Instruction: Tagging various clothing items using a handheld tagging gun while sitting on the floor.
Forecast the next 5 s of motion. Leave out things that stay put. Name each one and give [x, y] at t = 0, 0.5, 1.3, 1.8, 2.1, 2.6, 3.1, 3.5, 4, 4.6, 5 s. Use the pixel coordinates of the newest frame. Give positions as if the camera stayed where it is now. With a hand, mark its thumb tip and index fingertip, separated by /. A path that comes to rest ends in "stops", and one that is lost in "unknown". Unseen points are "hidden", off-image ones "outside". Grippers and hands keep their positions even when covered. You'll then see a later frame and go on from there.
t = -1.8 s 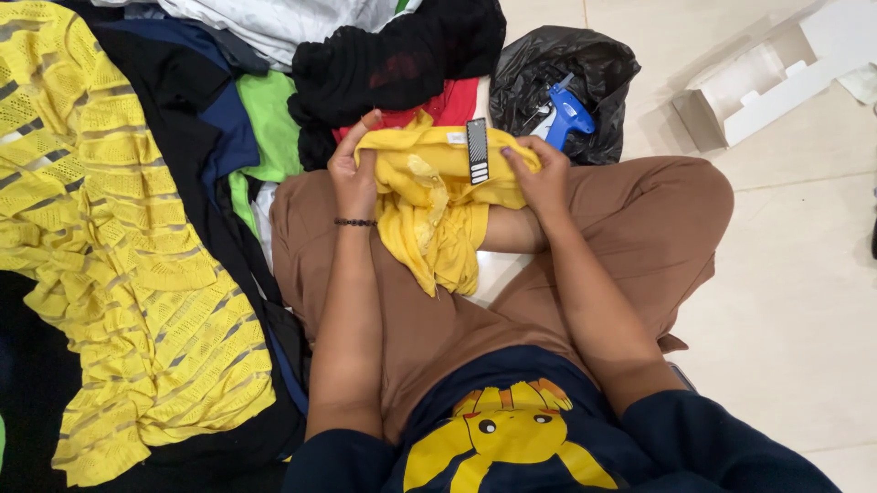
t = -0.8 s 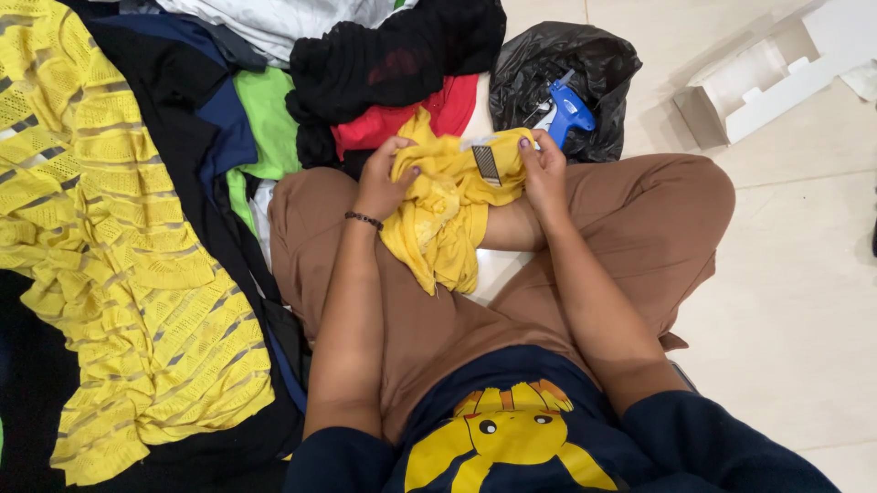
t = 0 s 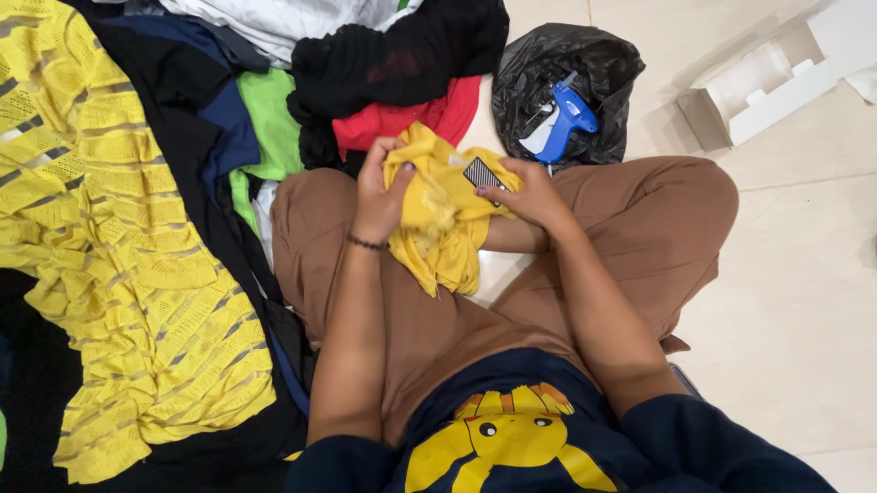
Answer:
plain yellow long-sleeved top: [438, 205] [420, 241] [402, 246] [418, 249] [450, 252] [418, 246] [454, 274] [442, 223] [430, 225] [212, 281] [264, 272]
left hand: [409, 162]/[405, 147] [364, 252]/[347, 253] [323, 237]/[306, 255] [304, 234]/[299, 258] [356, 275]/[352, 266] [364, 240]/[361, 214] [350, 259]/[339, 251] [411, 241]/[407, 216] [317, 229]/[318, 216] [82, 307]/[85, 283] [179, 312]/[174, 295]
right hand: [480, 194]/[492, 165] [458, 242]/[457, 186] [445, 232]/[446, 196] [521, 207]/[512, 205] [569, 185]/[544, 179] [435, 260]/[426, 213] [521, 299]/[479, 231] [464, 225]/[462, 180] [516, 167]/[510, 153] [228, 151]/[204, 122] [256, 219]/[236, 164]

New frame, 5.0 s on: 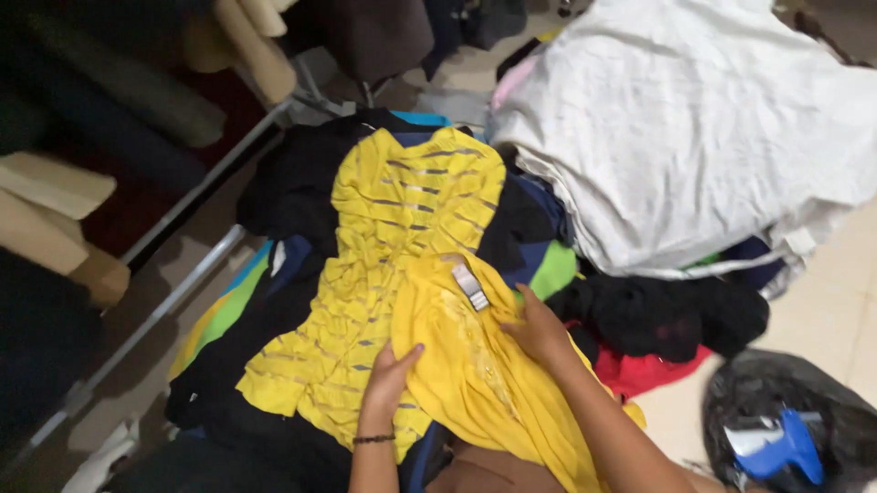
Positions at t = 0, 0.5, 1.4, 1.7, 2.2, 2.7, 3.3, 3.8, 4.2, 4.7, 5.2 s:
plain yellow long-sleeved top: [482, 370] [485, 361] [438, 228] [435, 221] [433, 225] [439, 226] [437, 211] [435, 211] [432, 217] [430, 220] [425, 223]
left hand: [419, 350]/[419, 334] [393, 358]/[411, 321] [391, 205]/[350, 169] [418, 261]/[371, 244] [347, 270]/[337, 268] [417, 291]/[401, 283] [395, 275]/[404, 265] [429, 276]/[407, 279] [388, 257]/[394, 254] [377, 301]/[384, 291] [367, 307]/[372, 310]
right hand: [505, 330]/[520, 287] [508, 289]/[504, 283] [443, 186]/[462, 148] [464, 206]/[481, 170] [510, 180]/[522, 163] [466, 290]/[464, 274] [425, 302]/[419, 283] [475, 271]/[486, 264] [481, 257]/[464, 249] [441, 311]/[440, 287] [431, 315]/[430, 287]

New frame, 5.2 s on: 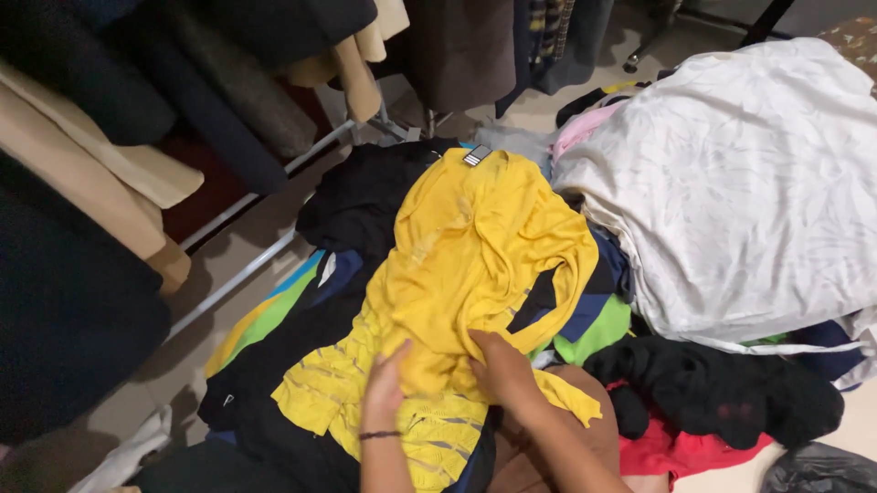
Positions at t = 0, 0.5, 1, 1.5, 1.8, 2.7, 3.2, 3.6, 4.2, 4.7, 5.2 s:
plain yellow long-sleeved top: [477, 267] [471, 278] [469, 282] [468, 272] [473, 275] [454, 275] [451, 275] [440, 284] [458, 271] stops
left hand: [406, 344]/[408, 346] [359, 367]/[369, 358] [343, 380]/[306, 373] [353, 370]/[350, 359] [336, 374]/[346, 360] [294, 382]/[320, 359] [329, 397]/[290, 359] [310, 392]/[270, 366] [403, 371]/[378, 357] [381, 370]/[383, 394] [436, 383]/[415, 371]
right hand: [472, 364]/[473, 334] [438, 380]/[430, 365] [409, 411]/[399, 396] [481, 331]/[484, 306] [458, 375]/[453, 357] [401, 415]/[396, 393] [411, 418]/[407, 398] [413, 432]/[392, 400] [420, 397]/[414, 367] [407, 389]/[402, 379] [451, 341]/[452, 327]

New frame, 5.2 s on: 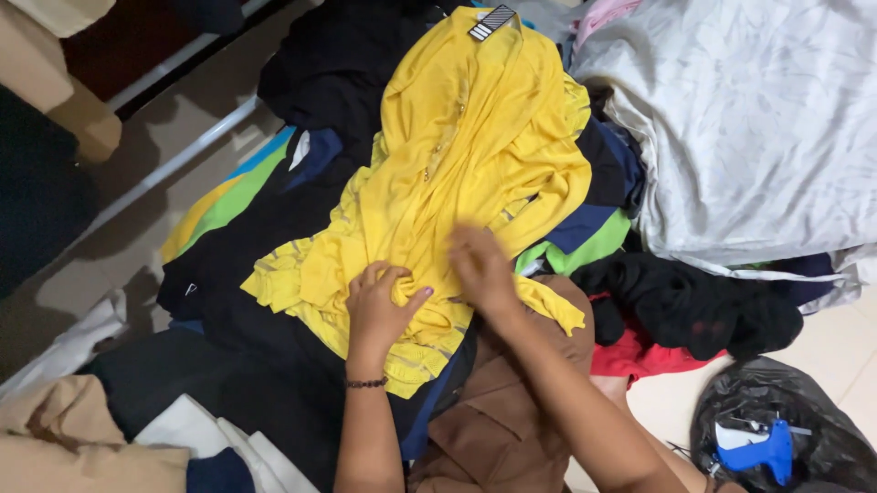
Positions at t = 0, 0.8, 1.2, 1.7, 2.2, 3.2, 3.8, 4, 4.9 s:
plain yellow long-sleeved top: [459, 171] [470, 176] [478, 161] [465, 170] [460, 193] [471, 194] [464, 203] [450, 201] [449, 198]
left hand: [430, 292]/[408, 278] [419, 263]/[408, 251] [386, 268]/[380, 263] [347, 284]/[316, 271] [256, 299]/[242, 296] [391, 272]/[376, 251] [378, 290]/[349, 271] [393, 295]/[360, 275] [552, 311]/[534, 277]
right hand: [451, 252]/[452, 237] [573, 131]/[631, 104] [475, 229]/[507, 187] [419, 275]/[422, 233] [389, 336]/[378, 303] [392, 325]/[389, 287] [424, 373]/[400, 332] [442, 379]/[436, 334] [547, 412]/[542, 380]

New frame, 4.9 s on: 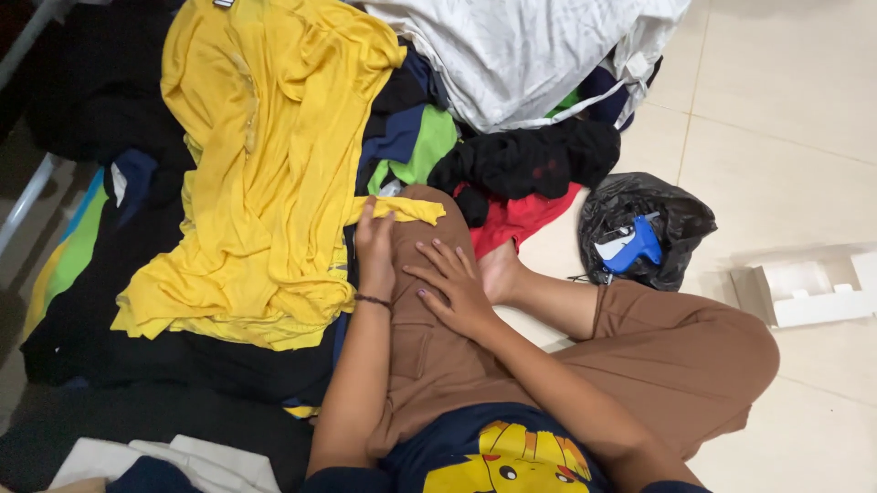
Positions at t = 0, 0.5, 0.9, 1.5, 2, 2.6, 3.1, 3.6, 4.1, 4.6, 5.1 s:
plain yellow long-sleeved top: [267, 164] [259, 160] [292, 149] stops
thin black garment: [528, 162] [528, 162] [528, 162] [528, 162] [557, 161] [548, 188] [538, 235] [525, 246] [541, 261] [526, 289] [511, 283]
left hand: [393, 213]/[369, 194] [273, 279]/[293, 263] [254, 270]/[263, 246] [519, 221]/[524, 200] [529, 185]/[524, 143] [522, 254]/[538, 232] [560, 381]/[591, 375] [530, 236]/[527, 233] [574, 335]/[536, 336] [484, 249]/[523, 224] [477, 251]/[513, 224]
right hand: [419, 292]/[405, 270] [420, 291]/[407, 270] [466, 278]/[464, 242] [564, 249]/[566, 229] [580, 184]/[608, 161] [616, 257]/[606, 256] [590, 254]/[573, 256] [536, 374]/[528, 364] [566, 279]/[578, 249] [627, 289]/[623, 279] [537, 279]/[547, 240]

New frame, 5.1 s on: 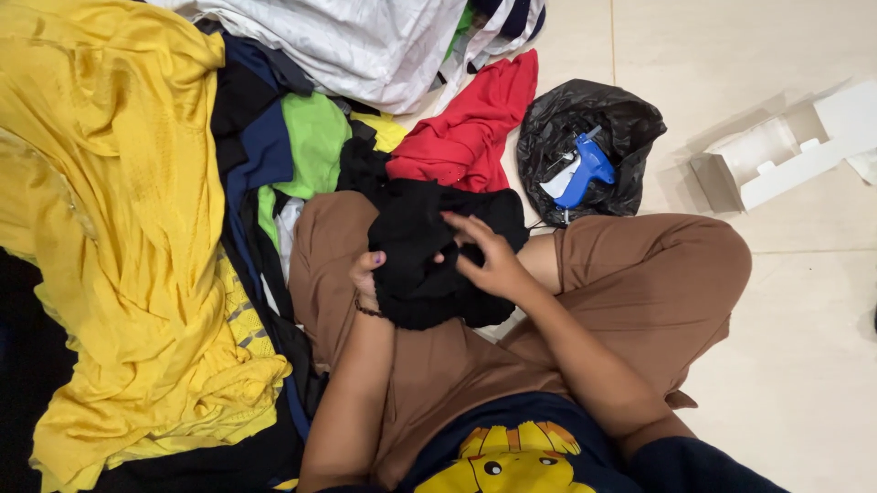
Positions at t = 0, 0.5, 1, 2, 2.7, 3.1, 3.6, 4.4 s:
thin black garment: [438, 257] [443, 252] [459, 249] [467, 244] [487, 229] [447, 233] [435, 229] [480, 264]
left hand: [377, 255]/[405, 210] [386, 264]/[402, 221] [396, 246]/[375, 239] [460, 227]/[452, 217] [416, 223]/[413, 206] [341, 211]/[331, 193] [295, 216]/[307, 200] [442, 236]/[436, 218]
right hand: [450, 259]/[445, 215] [445, 262]/[458, 190] [555, 206]/[542, 209] [518, 276]/[535, 283] [599, 158]/[636, 185] [515, 185]/[515, 169] [526, 220]/[520, 203] [488, 226]/[481, 203]

